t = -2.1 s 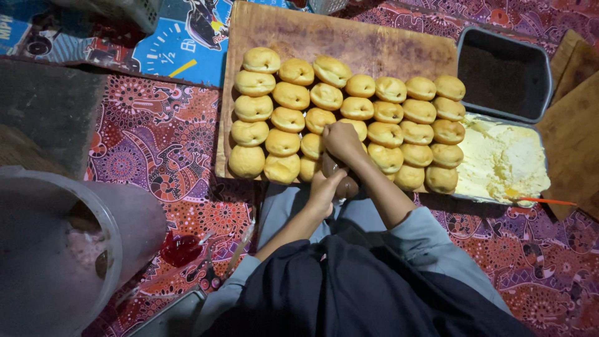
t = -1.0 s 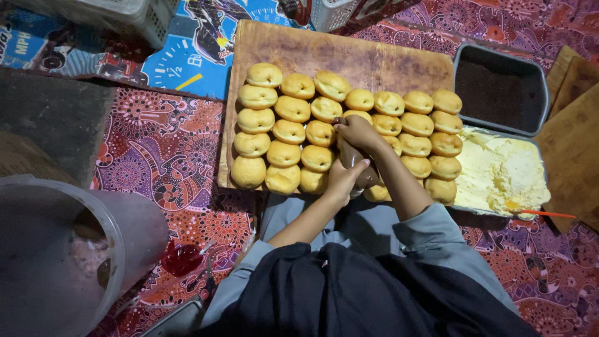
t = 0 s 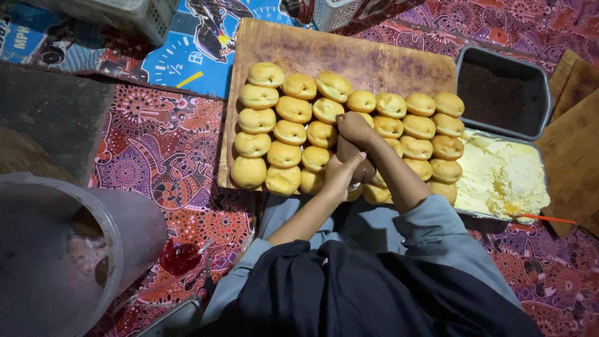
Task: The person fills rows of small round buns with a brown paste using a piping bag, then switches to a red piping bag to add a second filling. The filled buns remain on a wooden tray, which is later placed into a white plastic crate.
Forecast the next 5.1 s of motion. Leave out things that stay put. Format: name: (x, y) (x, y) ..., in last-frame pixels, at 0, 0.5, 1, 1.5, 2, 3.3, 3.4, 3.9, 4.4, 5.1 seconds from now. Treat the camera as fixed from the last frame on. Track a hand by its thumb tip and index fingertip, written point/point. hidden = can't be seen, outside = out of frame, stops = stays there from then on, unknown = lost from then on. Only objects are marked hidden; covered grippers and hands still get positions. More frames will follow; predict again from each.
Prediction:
brown paste piping bag: (352, 155) (352, 154) (359, 157) (366, 144) (358, 139) (358, 143) (353, 152) (355, 159) (354, 143) (352, 137)
left hand: (363, 155)/(359, 149) (364, 154)/(360, 150) (371, 162)/(362, 152) (380, 144)/(367, 140) (371, 139)/(363, 132) (368, 149)/(361, 138) (363, 159)/(357, 148) (371, 169)/(357, 154) (366, 150)/(354, 137) (363, 142)/(354, 132)
right hand: (339, 117)/(344, 126) (337, 116)/(339, 121) (344, 127)/(351, 129) (349, 112)/(354, 108) (346, 106)/(346, 106) (348, 106)/(347, 114) (346, 119)/(347, 119) (345, 121)/(351, 121) (342, 110)/(345, 115) (350, 98)/(347, 106)

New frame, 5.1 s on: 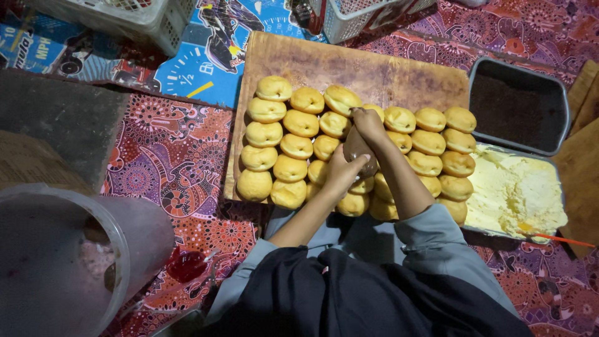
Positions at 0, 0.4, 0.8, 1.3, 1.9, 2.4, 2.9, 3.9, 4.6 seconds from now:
brown paste piping bag: (358, 149) (362, 157) (341, 211) (303, 255) (271, 249) (262, 236) (261, 230) (274, 231) (274, 215)
left hand: (368, 156)/(359, 145) (372, 170)/(364, 155) (353, 224)/(347, 203) (317, 268)/(309, 245) (282, 259)/(276, 238) (271, 243)/(272, 227) (265, 236)/(269, 225) (285, 241)/(283, 226) (284, 223)/(284, 209)
right hand: (357, 109)/(354, 117) (361, 117)/(360, 125) (340, 176)/(336, 169) (288, 227)/(294, 215) (258, 217)/(267, 205) (255, 199)/(264, 192) (267, 184)/(266, 188) (267, 196)/(277, 189) (272, 175)/(281, 175)

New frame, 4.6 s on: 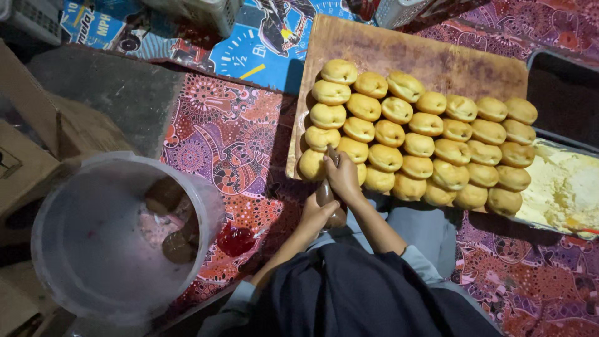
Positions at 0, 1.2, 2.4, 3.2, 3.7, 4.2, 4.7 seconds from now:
brown paste piping bag: (327, 196) (323, 194) (325, 195) (330, 194) (339, 174) (344, 166) (346, 165)
left hand: (338, 202)/(337, 190) (333, 201)/(331, 190) (334, 201)/(335, 192) (340, 199)/(338, 185) (352, 177)/(342, 168) (355, 168)/(349, 158) (357, 163)/(352, 157)
right hand: (326, 157)/(332, 158) (324, 156)/(328, 160) (327, 155)/(334, 157) (329, 155)/(340, 151) (328, 136)/(340, 128) (327, 131)/(338, 130) (333, 124)/(339, 132)

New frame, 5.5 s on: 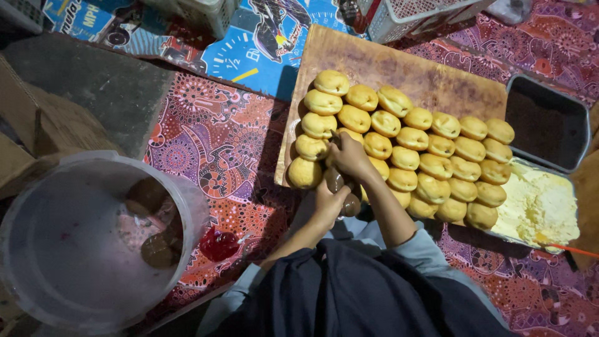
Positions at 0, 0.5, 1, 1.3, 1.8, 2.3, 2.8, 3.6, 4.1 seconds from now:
brown paste piping bag: (337, 182) (336, 181) (337, 181) (337, 181) (342, 175) (347, 152) (344, 148) (350, 145) (354, 149)
left hand: (350, 186)/(346, 175) (348, 184)/(342, 172) (349, 185)/(343, 173) (349, 184)/(342, 171) (353, 182)/(347, 168) (361, 152)/(355, 146) (356, 143)/(355, 140) (362, 147)/(352, 140) (366, 151)/(351, 138)
right hand: (329, 144)/(337, 142) (321, 143)/(327, 146) (326, 140)/(332, 146) (325, 140)/(331, 146) (334, 141)/(343, 135) (330, 125)/(337, 123) (323, 116)/(331, 119) (332, 114)/(338, 121) (338, 118)/(346, 109)

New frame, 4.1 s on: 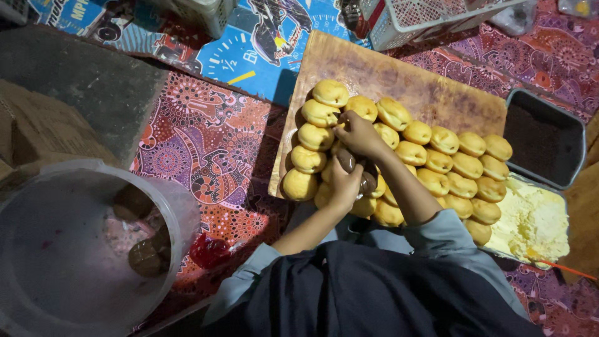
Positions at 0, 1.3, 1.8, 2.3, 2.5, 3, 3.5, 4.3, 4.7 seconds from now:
brown paste piping bag: (350, 161) (341, 155) (340, 157) (347, 158) (353, 161) (354, 150) (350, 147) (345, 142) (350, 141)
left hand: (363, 164)/(348, 149) (350, 158)/(340, 145) (350, 158)/(328, 147) (356, 163)/(337, 147) (361, 165)/(343, 147) (367, 155)/(344, 137) (362, 149)/(340, 135) (356, 145)/(337, 132) (361, 147)/(344, 134)
right hand: (335, 129)/(343, 119) (329, 118)/(334, 122) (327, 117)/(332, 119) (331, 122)/(338, 127) (337, 129)/(345, 137) (335, 120)/(344, 111) (329, 122)/(339, 123) (335, 101)/(340, 112) (339, 104)/(342, 115)

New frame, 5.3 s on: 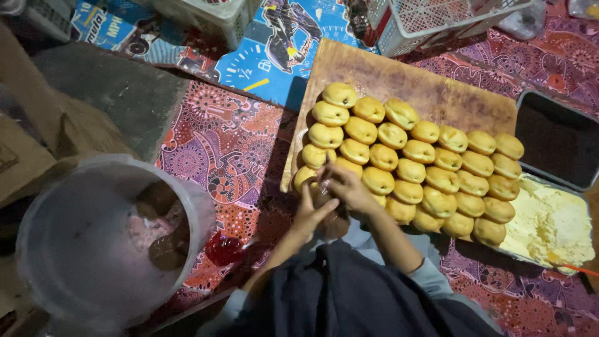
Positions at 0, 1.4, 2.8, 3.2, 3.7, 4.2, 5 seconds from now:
brown paste piping bag: (328, 203) (232, 225) stops
red piping bag: (224, 249) (217, 243) (353, 266) (347, 260) (340, 261) (340, 258) (330, 250)
left hand: (335, 203)/(321, 180) (215, 236)/(195, 256) (366, 284)/(331, 259) (355, 279)/(348, 277) (360, 282)/(350, 285) (342, 270)/(338, 261) (338, 264)/(330, 259)
right hand: (326, 183)/(320, 174) (329, 238)/(326, 225) (353, 245)/(346, 229) (339, 262)/(336, 234) (328, 264)/(328, 235) (332, 254)/(334, 230) (319, 233)/(324, 218)

